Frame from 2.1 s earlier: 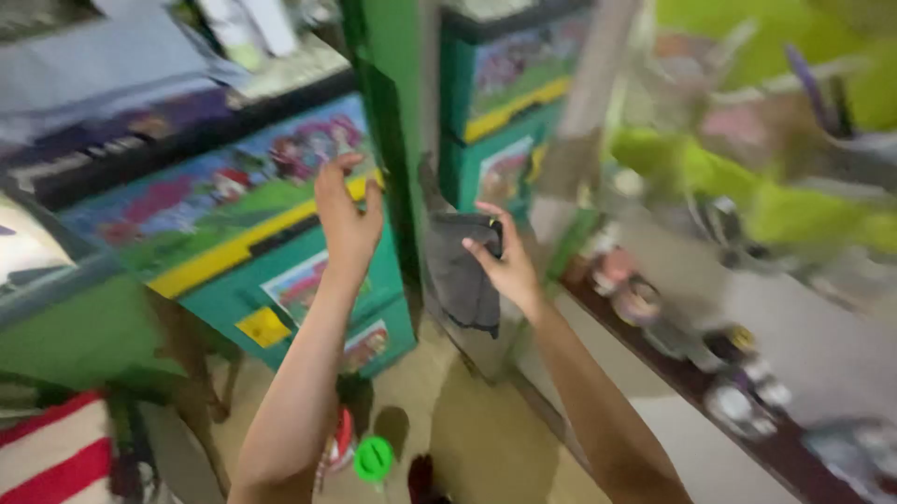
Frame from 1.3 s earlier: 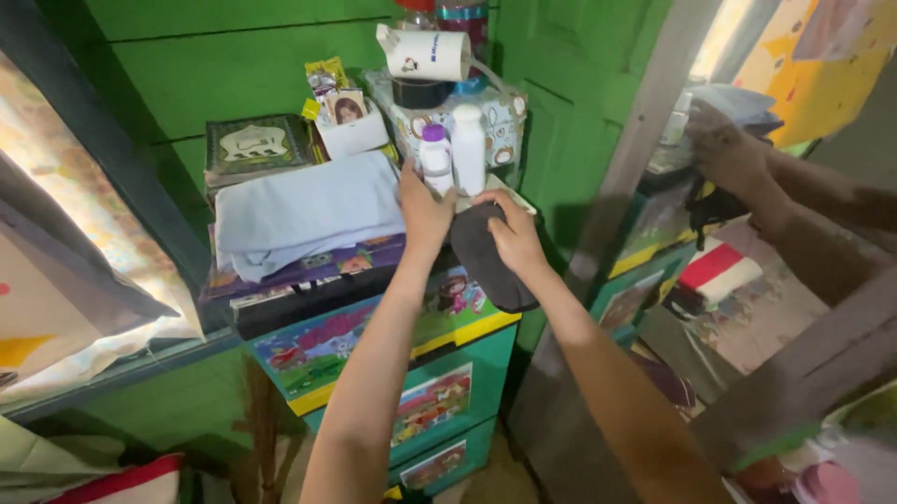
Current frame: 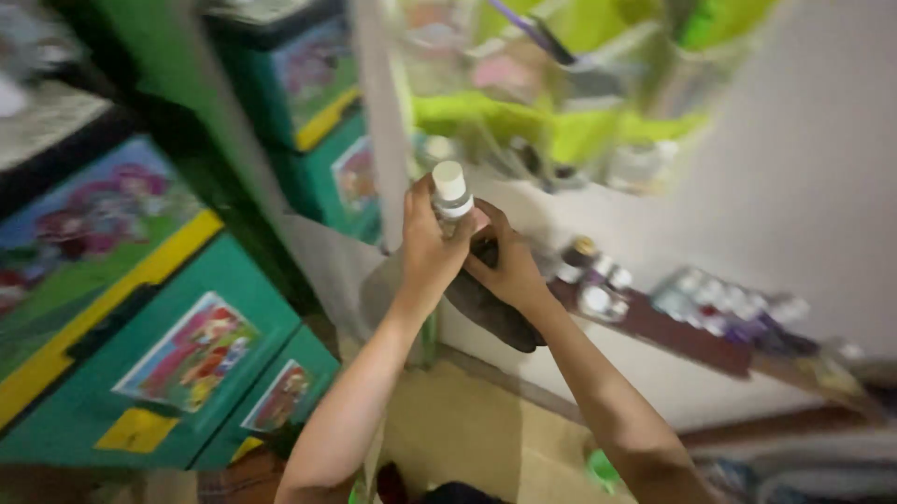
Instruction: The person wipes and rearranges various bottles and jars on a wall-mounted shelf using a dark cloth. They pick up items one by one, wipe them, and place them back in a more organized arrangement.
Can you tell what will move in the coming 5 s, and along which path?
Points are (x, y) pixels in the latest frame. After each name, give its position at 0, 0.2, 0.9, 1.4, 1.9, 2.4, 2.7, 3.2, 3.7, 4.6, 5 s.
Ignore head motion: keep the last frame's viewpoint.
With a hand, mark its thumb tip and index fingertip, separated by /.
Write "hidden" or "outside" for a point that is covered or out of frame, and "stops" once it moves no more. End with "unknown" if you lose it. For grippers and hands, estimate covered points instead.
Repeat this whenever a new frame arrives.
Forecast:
dark gray cloth: (491, 308) (555, 343) (654, 418) (649, 437) (652, 447) (647, 439) (631, 420) (619, 418) (622, 419) (633, 434) (674, 437)
small pale bottle with white cap: (451, 196) (555, 230) (698, 331) (687, 326) stops
small clear tray of cosmetics: (603, 291) (603, 291) (603, 291) (603, 291) (603, 291) (603, 291) (603, 291) (615, 335) (628, 337) (647, 339) (647, 339)
brown bottle with gold cap: (575, 260) (575, 260) (575, 260) (575, 260) (575, 260) (575, 260) (575, 260) (575, 260) (575, 260) (588, 291) (607, 302)
left hand: (475, 218)/(437, 175) (572, 252)/(536, 209) (697, 342)/(695, 316) (682, 337)/(679, 314) (672, 336)/(672, 312) (671, 317)/(661, 311) (585, 325)/(567, 332) (574, 346)/(577, 331) (586, 352)/(588, 332) (583, 310)/(567, 284) (611, 330)/(594, 294)
right hand: (463, 261)/(478, 200) (541, 282)/(559, 249) (661, 368)/(691, 349) (644, 388)/(656, 365) (645, 393)/(655, 373) (642, 388)/(649, 368) (638, 363)/(637, 355) (625, 369)/(625, 350) (627, 371)/(634, 354) (623, 417)/(630, 378) (673, 417)/(684, 393)

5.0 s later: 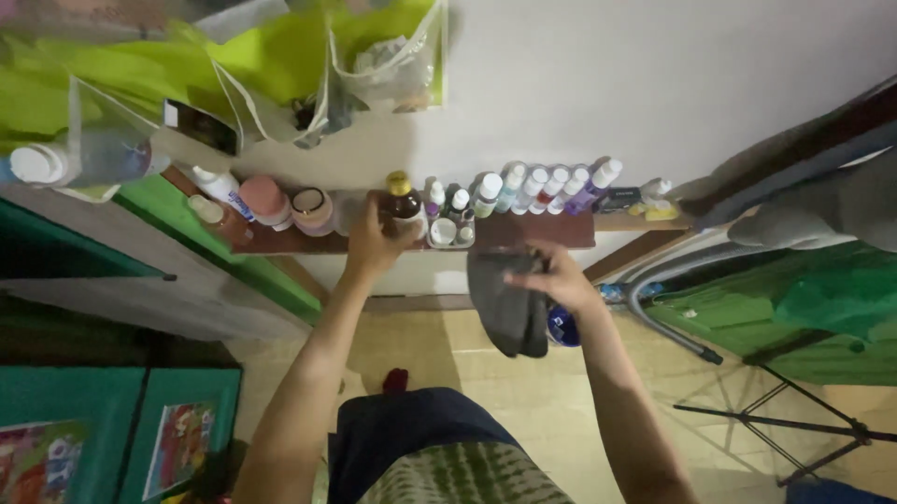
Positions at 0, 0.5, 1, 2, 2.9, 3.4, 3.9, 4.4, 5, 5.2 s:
dark gray cloth: (507, 301) (483, 285) (513, 260) (538, 294) (559, 294) (533, 321) (557, 303) (547, 328) (556, 323) (560, 320)
brown bottle with gold cap: (402, 207) (467, 267) (476, 303) (507, 298) (518, 325) (501, 331) (495, 280) (554, 236) (573, 230) (568, 226)
left hand: (423, 230)/(394, 202) (465, 293)/(458, 258) (477, 319)/(472, 287) (500, 308)/(495, 278) (520, 353)/(505, 317) (513, 353)/(495, 323) (508, 295)/(491, 262) (572, 250)/(547, 215) (580, 249)/(551, 224) (569, 248)/(545, 223)
right hand: (499, 286)/(503, 257) (466, 290)/(488, 283) (513, 244)/(534, 234) (569, 278)/(568, 266) (576, 252)/(586, 240) (507, 309)/(512, 282) (572, 266)/(589, 253) (527, 290)/(557, 245) (539, 286)/(567, 245) (539, 282)/(565, 238)

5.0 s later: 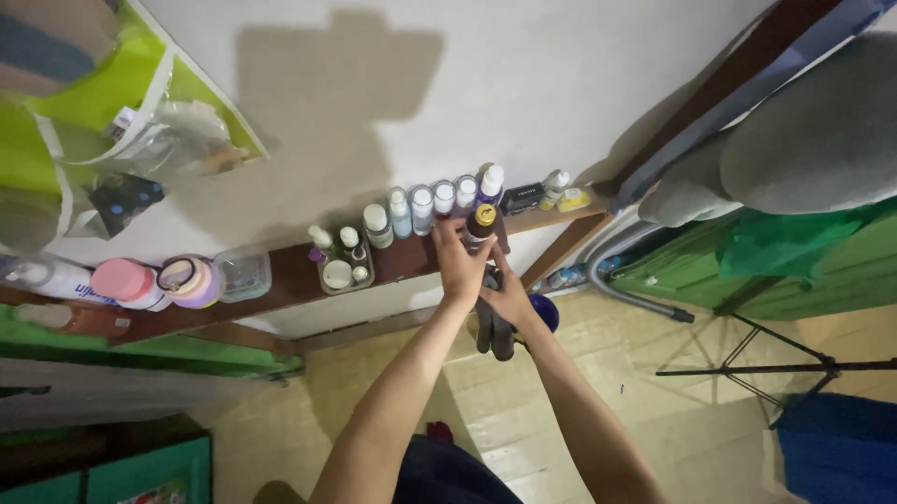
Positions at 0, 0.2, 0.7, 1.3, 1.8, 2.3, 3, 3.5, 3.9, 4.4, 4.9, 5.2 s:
dark gray cloth: (493, 319) (495, 316) (461, 304) (349, 314) (344, 316) (374, 349) (363, 340) (373, 337) (369, 339) (411, 315) (420, 338) (420, 327)
small clear plastic box: (244, 274) (244, 274) (244, 274) (244, 274) (247, 257) (267, 294) (293, 250) (290, 271) (327, 355) (388, 360) (414, 306) (419, 307)
left hand: (499, 242)/(465, 223) (489, 243)/(459, 223) (414, 239)/(407, 232) (269, 260)/(269, 266) (288, 269)/(285, 270) (310, 304)/(301, 313) (330, 266)/(292, 247) (317, 274)/(302, 274) (353, 319)/(346, 312) (395, 324)/(415, 317) (399, 291)/(418, 283) (420, 305)/(430, 317)
right hand: (468, 286)/(490, 240) (466, 283)/(486, 234) (424, 286)/(428, 266) (300, 295)/(315, 253) (307, 269)/(325, 267) (343, 306)/(350, 282) (319, 319)/(335, 261) (344, 324)/(345, 273) (351, 365)/(376, 322) (401, 311)/(412, 300) (400, 365)/(413, 329) (401, 336)/(406, 308)

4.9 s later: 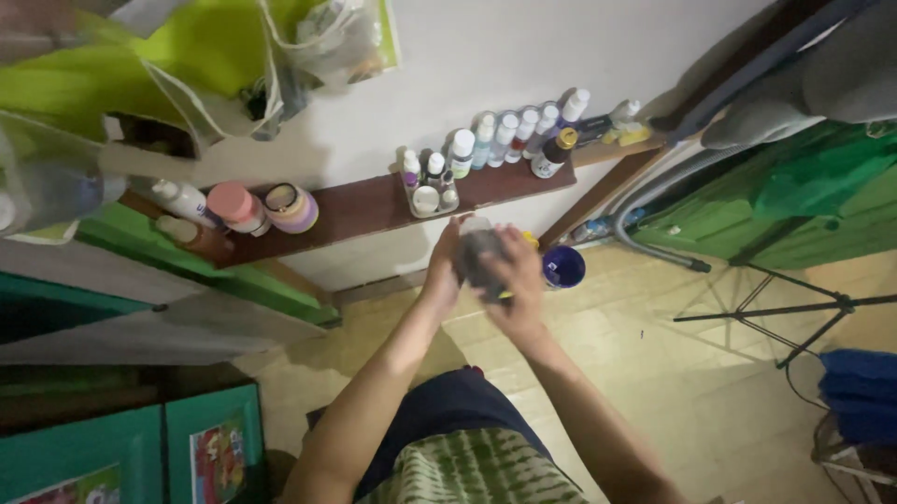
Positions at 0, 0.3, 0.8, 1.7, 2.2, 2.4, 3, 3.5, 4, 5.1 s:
dark gray cloth: (485, 260) (484, 251) (535, 253) (522, 242) (506, 255) (448, 266) (343, 212) (366, 226) (351, 256) (328, 274)
small clear plastic box: (474, 232) (476, 235) (479, 240) (487, 184) stops
small round gold-rimmed compact: (282, 199) (282, 199) (282, 199) (282, 199) (282, 199) (282, 199) (282, 199) (282, 199) (282, 199) (249, 193)
left hand: (452, 221)/(468, 215) (470, 237)/(480, 249) (452, 215)/(478, 215) (462, 199)/(472, 204) (434, 239)/(442, 240) (377, 255)/(379, 256) (279, 250)/(238, 235) (276, 251)/(242, 233) (270, 252)/(243, 235) (278, 210)/(238, 180)
right hand: (465, 287)/(478, 252) (463, 260)/(471, 231) (527, 211)/(536, 201) (511, 185)/(513, 206) (514, 233)/(530, 204) (445, 243)/(447, 212) (334, 240)/(349, 198) (352, 236)/(351, 204) (346, 234)/(335, 210) (319, 264)/(309, 250)

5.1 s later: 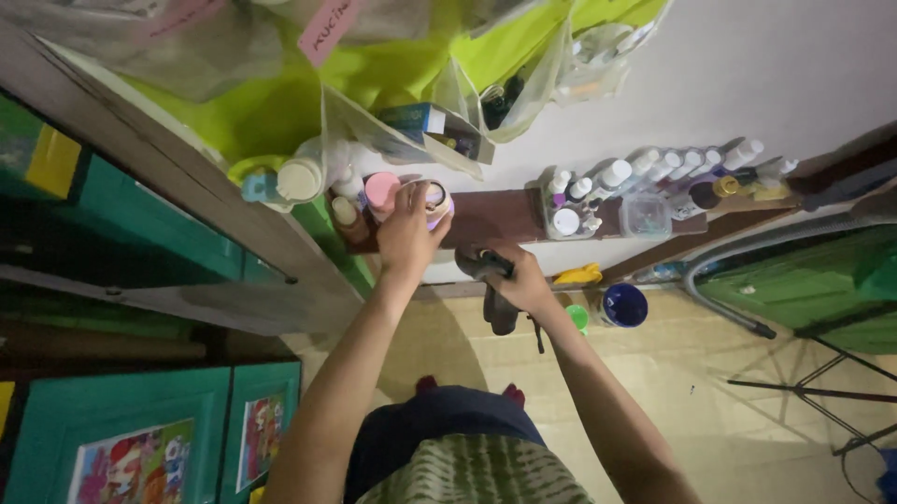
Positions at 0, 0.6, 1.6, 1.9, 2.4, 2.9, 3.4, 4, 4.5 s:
dark gray cloth: (493, 284) (521, 292) (522, 293) (508, 293) (510, 269) (522, 270) (587, 255) (579, 260) (550, 289)
small round gold-rimmed compact: (433, 195) (470, 212) (508, 230) stops
light pink round jar: (436, 207) (436, 207) (426, 202) (419, 203) (478, 232) (501, 246) (524, 259) (535, 252) (530, 251)
left hand: (450, 215)/(425, 181) (483, 232)/(458, 201) (449, 220)/(421, 194) (439, 210)/(408, 189) (496, 266)/(454, 208) (517, 304)/(501, 239) (531, 283)/(512, 229) (549, 278)/(531, 223) (527, 238)/(527, 224)
right hand: (487, 273)/(481, 258) (516, 288)/(508, 259) (521, 295)/(509, 270) (504, 293)/(495, 276) (518, 291)/(507, 250) (524, 288)/(517, 251) (585, 275)/(597, 225) (585, 243)/(601, 225) (567, 270)/(571, 261)

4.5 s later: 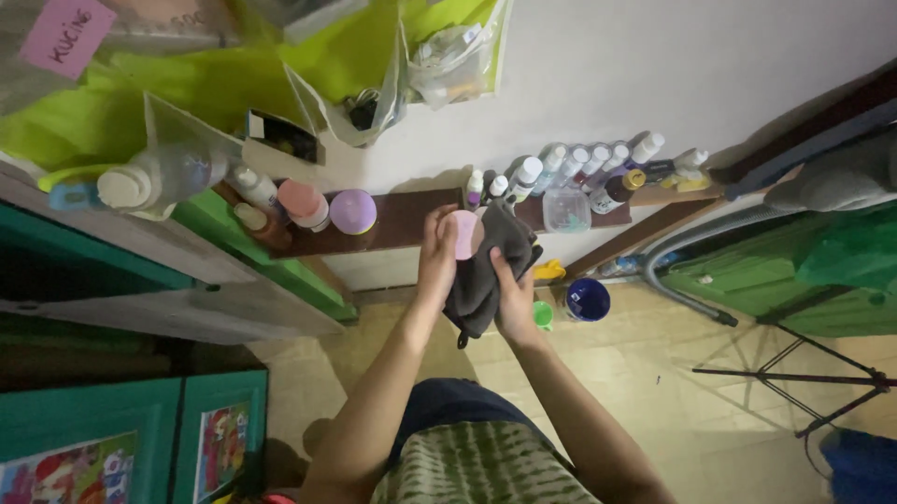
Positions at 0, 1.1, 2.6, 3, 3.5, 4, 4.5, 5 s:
dark gray cloth: (485, 269) (471, 306) (451, 270) (431, 260) (474, 256) (469, 245) (442, 242) (448, 229)
light pink round jar: (462, 234) (456, 226) (393, 221) stops
purple round jar: (352, 211) (352, 211) (344, 201) (342, 201) (358, 211) (418, 209) (457, 210) (450, 222)
left hand: (455, 220)/(458, 207) (476, 233)/(460, 207) (375, 216)/(336, 200) (382, 212)/(326, 207) (398, 223)/(341, 210) (385, 204)/(421, 182) (417, 209)/(440, 189) (422, 218)/(445, 209)
right hand: (498, 249)/(504, 240) (473, 270)/(461, 274) (440, 244)/(448, 240) (416, 236)/(424, 226) (468, 230)/(478, 223) (470, 258)/(472, 199) (451, 269)/(426, 219) (463, 256)/(446, 205)

